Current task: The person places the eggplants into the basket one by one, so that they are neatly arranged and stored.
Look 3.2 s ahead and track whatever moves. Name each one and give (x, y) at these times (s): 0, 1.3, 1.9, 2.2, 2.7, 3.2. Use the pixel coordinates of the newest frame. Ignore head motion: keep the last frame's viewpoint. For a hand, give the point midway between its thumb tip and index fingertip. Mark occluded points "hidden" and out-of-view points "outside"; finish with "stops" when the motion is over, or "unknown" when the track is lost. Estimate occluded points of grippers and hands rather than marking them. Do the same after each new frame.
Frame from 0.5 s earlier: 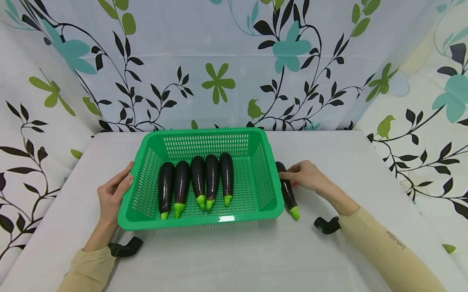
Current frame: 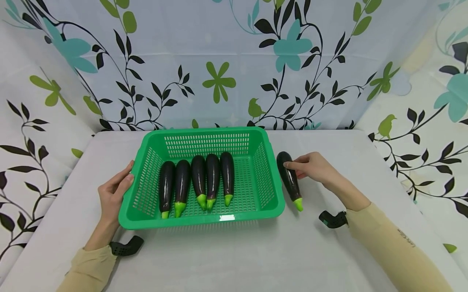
dark purple eggplant with green stem: (290, 180) (273, 162) (248, 163) (241, 162) (234, 162) (234, 168)
right hand: (284, 166) (267, 148) (242, 147) (237, 147) (230, 145) (228, 147)

